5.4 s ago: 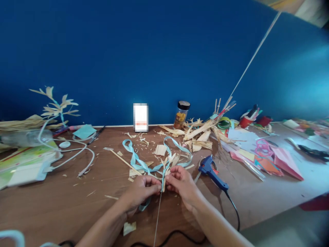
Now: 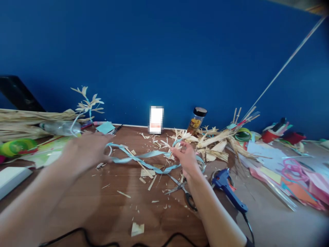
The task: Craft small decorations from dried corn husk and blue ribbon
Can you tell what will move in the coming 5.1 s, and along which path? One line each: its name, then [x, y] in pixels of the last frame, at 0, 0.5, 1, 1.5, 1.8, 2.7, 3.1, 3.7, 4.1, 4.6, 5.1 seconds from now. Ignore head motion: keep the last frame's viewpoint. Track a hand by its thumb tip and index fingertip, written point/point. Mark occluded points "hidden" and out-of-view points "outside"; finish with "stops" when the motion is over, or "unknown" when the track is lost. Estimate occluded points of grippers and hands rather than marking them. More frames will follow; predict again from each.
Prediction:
corn husk flower sprig on a wire stem: [171, 148] [168, 148] [166, 150] [164, 150] [164, 149] [162, 148] stops
long light blue ribbon: [144, 159] [133, 160] [131, 161] [131, 162] [133, 162] [130, 164] [125, 163] [130, 163] stops
left hand: [120, 153]/[121, 141] [161, 160]/[166, 152] [163, 163]/[164, 159] [163, 163]/[163, 166] [164, 162]/[163, 166] [161, 159]/[160, 164] [160, 159]/[156, 163] [161, 161]/[159, 165] [162, 161]/[162, 164] [162, 161]/[162, 165] [162, 162]/[160, 166]
right hand: [171, 146]/[179, 143] [169, 148]/[177, 145] [168, 151]/[175, 146] [164, 154]/[171, 146] [165, 154]/[171, 145] [165, 150]/[169, 146] [162, 155]/[161, 158] [161, 157]/[163, 158] stops

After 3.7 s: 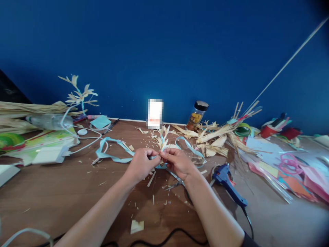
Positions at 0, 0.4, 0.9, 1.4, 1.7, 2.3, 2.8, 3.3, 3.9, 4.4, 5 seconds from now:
corn husk flower sprig on a wire stem: [162, 144] [163, 143] [163, 143] [162, 143] [161, 143] [159, 144] [158, 143] stops
right hand: [161, 153]/[163, 154] [161, 152]/[163, 153] [162, 152]/[163, 154] [161, 153]/[162, 155] [160, 153]/[162, 156] [159, 153]/[162, 158] [161, 150]/[158, 153] [159, 153]/[158, 153] [160, 152]/[158, 153] [167, 150]/[165, 146] [235, 183]/[235, 180]

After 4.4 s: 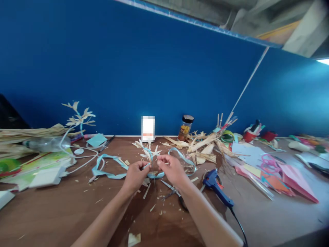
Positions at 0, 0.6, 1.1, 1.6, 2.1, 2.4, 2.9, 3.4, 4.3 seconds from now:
corn husk flower sprig on a wire stem: [150, 154] [150, 155] [149, 154] [150, 154] [152, 153] [150, 153] [151, 151] [156, 156] [159, 154]
long light blue ribbon: [122, 176] [123, 176] [123, 176] [124, 176] [125, 176] [124, 174] [123, 172] [128, 174] [132, 173]
blue hot glue gun: [215, 186] [215, 184] [225, 175] [222, 155] [179, 146] [189, 151] [177, 154] [176, 156] [180, 156]
left hand: [152, 165]/[152, 167] [153, 166]/[152, 167] [153, 165]/[152, 169] [153, 165]/[152, 169] [155, 166]/[154, 169] [154, 164]/[153, 168] [154, 165]/[153, 168] [159, 170]/[158, 173] [162, 168]/[162, 172]
right hand: [159, 162]/[157, 158] [220, 185]/[220, 183] [227, 186]/[225, 177] [217, 168]/[218, 167] [173, 153]/[175, 155] [171, 155]/[173, 159] [160, 165]/[162, 164] [159, 165]/[162, 166] [162, 164]/[165, 165]

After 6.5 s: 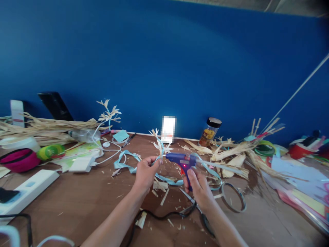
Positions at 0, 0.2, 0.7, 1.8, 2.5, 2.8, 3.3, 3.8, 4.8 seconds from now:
corn husk flower sprig on a wire stem: [160, 145] [160, 145] [160, 145] [160, 145] [159, 145] [162, 145] [171, 151] [183, 159] [180, 161]
long light blue ribbon: [133, 170] [133, 170] [133, 170] [133, 171] [160, 177] [166, 179] [167, 180] [151, 173] [150, 172]
blue hot glue gun: [184, 163] [183, 163] [183, 163] [182, 164] [209, 160] [231, 190] [239, 200] stops
left hand: [162, 160]/[162, 159] [162, 159]/[161, 159] [162, 160]/[161, 159] [161, 160]/[161, 159] [160, 159]/[160, 158] [163, 160]/[162, 158] [172, 166]/[171, 167] [182, 175]/[181, 178] [181, 178]/[178, 182]
right hand: [189, 169]/[186, 182] [187, 170]/[186, 181] [187, 170]/[184, 178] [185, 171]/[183, 180] [213, 173]/[210, 175] [238, 203]/[241, 199] [248, 212]/[249, 202] [185, 167]/[180, 172] [181, 170]/[181, 178]

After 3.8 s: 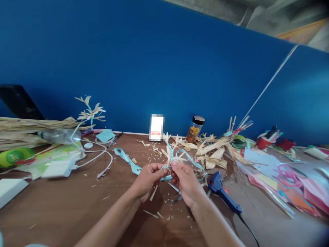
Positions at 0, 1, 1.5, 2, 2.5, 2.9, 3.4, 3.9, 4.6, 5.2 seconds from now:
corn husk flower sprig on a wire stem: [170, 154] [167, 157] [168, 157] [169, 159] [171, 159] [171, 161] [171, 162] [169, 165] [165, 163] [167, 169]
left hand: [170, 170]/[169, 172] [169, 172]/[166, 176] [171, 174]/[169, 175] [170, 171]/[166, 176] [171, 174]/[165, 180] [171, 177]/[168, 180] [170, 177]/[170, 180] [171, 180]/[169, 182] [171, 178]/[166, 181] [170, 185]/[166, 186]
right hand: [172, 161]/[167, 167] [169, 166]/[169, 173] [170, 165]/[169, 171] [170, 168]/[168, 171] [172, 172]/[169, 169] [172, 173]/[169, 173] [171, 174]/[169, 173] [171, 174]/[170, 175] [172, 169]/[169, 170] [172, 180]/[171, 180]

